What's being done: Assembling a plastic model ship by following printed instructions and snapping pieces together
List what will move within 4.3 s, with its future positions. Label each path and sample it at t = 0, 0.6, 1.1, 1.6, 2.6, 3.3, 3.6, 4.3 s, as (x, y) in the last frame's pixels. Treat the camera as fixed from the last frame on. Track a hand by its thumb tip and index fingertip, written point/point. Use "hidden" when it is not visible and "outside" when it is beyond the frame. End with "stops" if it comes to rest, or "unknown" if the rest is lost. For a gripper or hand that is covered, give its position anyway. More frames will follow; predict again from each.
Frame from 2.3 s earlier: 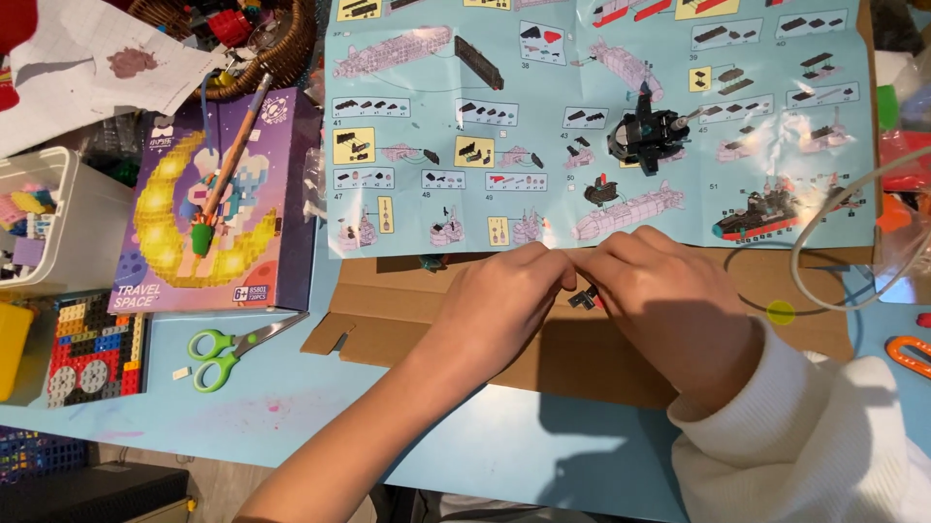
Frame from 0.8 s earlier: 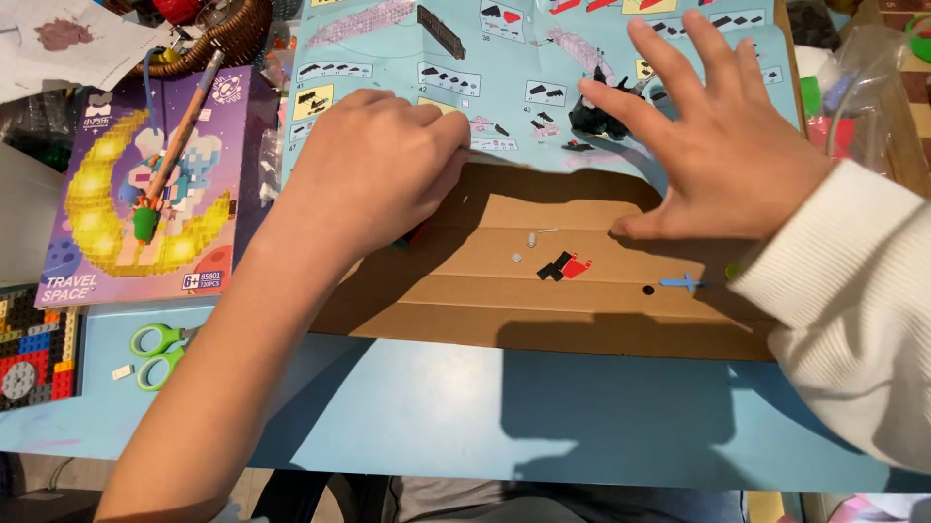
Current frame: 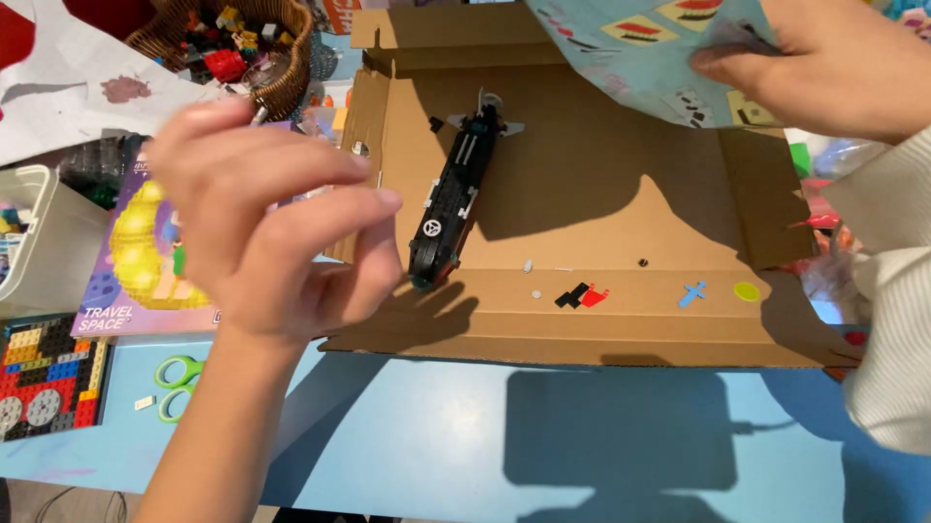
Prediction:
light blue instruction sheet: (662, 44) (534, 58) (530, 58) (526, 91) (528, 142) (527, 168) stops
black brick ship tower assembly: hidden hidden hidden hidden (629, 160) (634, 175) (641, 200) (641, 200)
thin light grey rod piece: hidden hidden hidden hidden hidden hidden (577, 335) (551, 355)
left hand: (375, 219)/(391, 198) (348, 168)/(373, 154) (375, 190)/(399, 155) (400, 200)/(411, 175) (360, 228)/(357, 230) (572, 327)/(582, 326) (531, 347)/(554, 331) (487, 302)/(496, 287)
right hand: (708, 59)/(700, 42) (676, 152)/(637, 133) (656, 169)/(627, 147) (644, 163)/(623, 151) (602, 229)/(626, 193) (616, 288)/(626, 198) (682, 272)/(656, 252) (627, 321)/(598, 277)

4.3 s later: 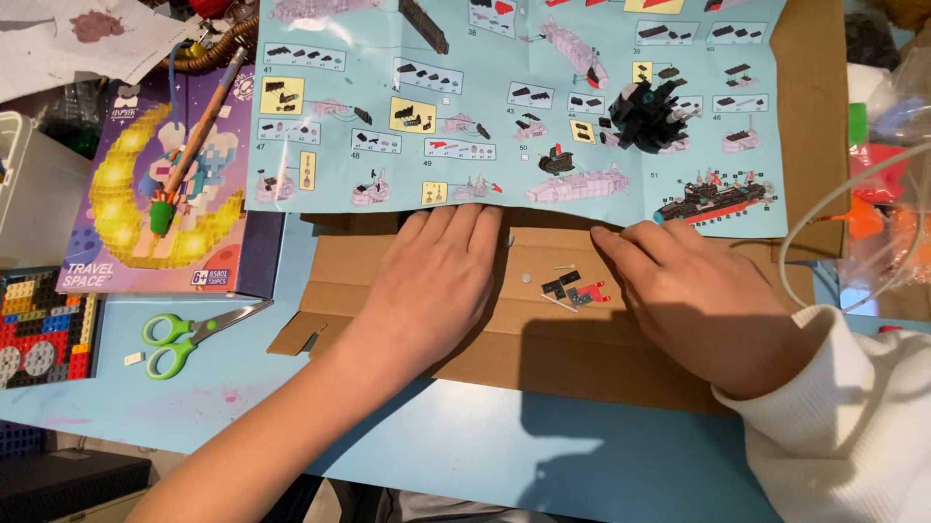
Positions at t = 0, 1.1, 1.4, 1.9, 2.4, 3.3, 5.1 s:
left hand: (470, 253)/(481, 236) (504, 329)/(527, 282) (510, 295)/(501, 286) (723, 366)/(656, 243) (725, 517)/(637, 290) (620, 507)/(660, 483) outside/(841, 476)
right hand: (628, 278)/(600, 229) (608, 288)/(588, 268) (628, 286)/(639, 275) (676, 326)/(595, 239) (844, 296)/(598, 256) outside/(751, 304) (605, 39)/(598, 57)

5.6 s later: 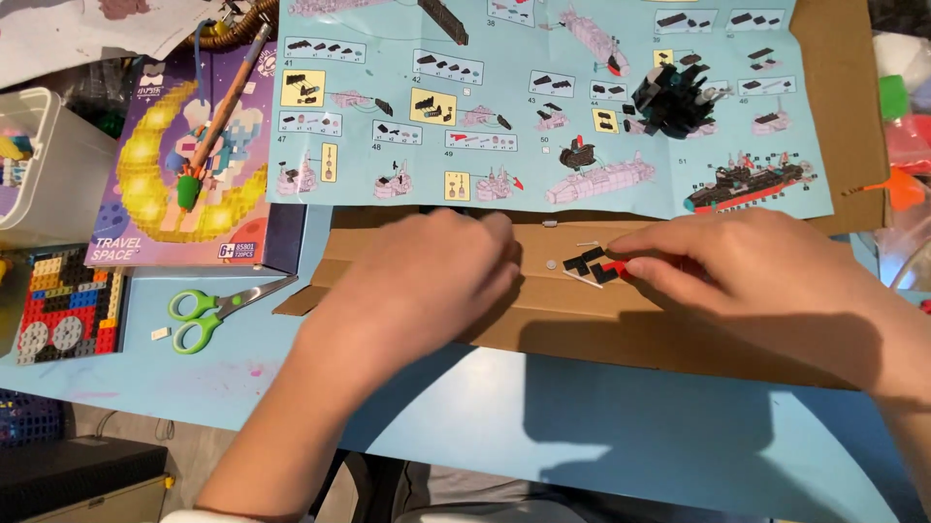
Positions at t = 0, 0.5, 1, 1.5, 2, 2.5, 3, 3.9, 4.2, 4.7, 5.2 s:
black brick ship tower assembly: (673, 99) (673, 99) (673, 99) (673, 99) (673, 99) (671, 102) (676, 133) (628, 262) (622, 256) (625, 259) (625, 272)
small red flag piece: (618, 269) (615, 266) (612, 263) (613, 267) (658, 249) (720, 222) (748, 241) (669, 238) (668, 235) (693, 227) (681, 225)
left hand: (503, 260)/(478, 271) (523, 281)/(517, 257) (473, 268)/(458, 257) (496, 252)/(494, 253) (645, 113)/(616, 71) (652, 104)/(681, 76) (638, 137)/(653, 99) (614, 240)/(643, 233) (616, 227)/(641, 222) (616, 241)/(647, 219) (620, 256)/(642, 239)
right hand: (643, 266)/(616, 251) (591, 300)/(545, 228) (647, 263)/(624, 257) (627, 279)/(637, 267) (631, 280)/(632, 283) (719, 235)/(715, 222) (752, 246)/(749, 235) (693, 241)/(677, 231) (689, 240)/(671, 230) (712, 229)/(716, 230) (701, 228)/(700, 229)

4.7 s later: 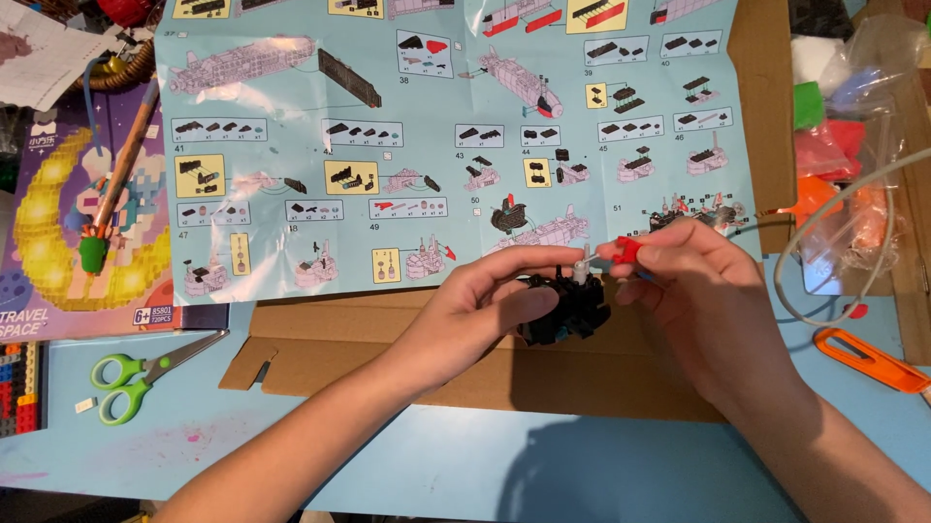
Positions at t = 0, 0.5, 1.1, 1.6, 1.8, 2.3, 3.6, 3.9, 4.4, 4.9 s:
black brick ship tower assembly: (564, 307) (567, 316) (572, 320) (564, 307) (568, 311) (568, 305) (560, 302) (553, 303) (548, 321) (548, 320)
small red flag piece: (626, 251) (611, 266) (625, 264) (601, 269) (598, 270) (596, 266) (631, 259) (622, 269) (592, 293) (591, 293)
left hand: (552, 293)/(579, 260) (558, 306)/(578, 277) (567, 316)/(585, 275) (563, 309)/(576, 258) (565, 314)/(580, 261) (565, 313)/(582, 259) (581, 338)/(582, 264) (555, 331)/(578, 271) (560, 354)/(572, 280) (555, 353)/(572, 293)
right hand: (643, 253)/(647, 254) (630, 271)/(629, 271) (649, 269)/(647, 267) (624, 275)/(614, 267) (620, 277)/(611, 269) (613, 271)/(612, 276) (657, 260)/(626, 245) (650, 288)/(600, 281) (599, 325)/(585, 305) (606, 315)/(586, 301)

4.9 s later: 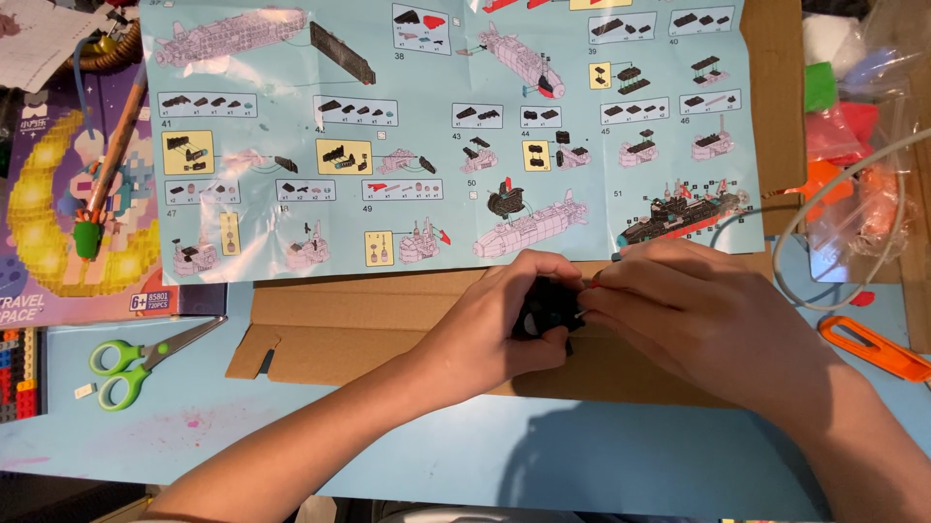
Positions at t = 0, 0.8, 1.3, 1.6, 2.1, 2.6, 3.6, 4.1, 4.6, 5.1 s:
black brick ship tower assembly: (547, 309) (556, 296) (556, 287) (556, 292) (554, 300) (559, 287) (556, 291) (557, 296) (560, 288) (568, 304)
small red flag piece: (591, 283) (635, 244) (585, 248) (581, 253) (582, 265) (585, 252) (581, 253) (580, 259) (581, 248) (584, 251)
left hand: (553, 344)/(571, 282) (559, 305)/(581, 258) (560, 300)/(573, 245) (567, 310)/(579, 253) (568, 316)/(580, 263) (561, 302)/(572, 249) (562, 302)/(576, 249) (562, 305)/(578, 255) (570, 312)/(572, 242) (580, 352)/(575, 249)
right hand: (606, 305)/(585, 290) (645, 270)/(624, 259) (592, 255)/(589, 243) (588, 264)/(585, 252) (595, 283)/(589, 259) (608, 271)/(585, 244) (609, 266)/(590, 246) (611, 274)/(588, 255) (597, 262)/(582, 235) (594, 260)/(584, 248)

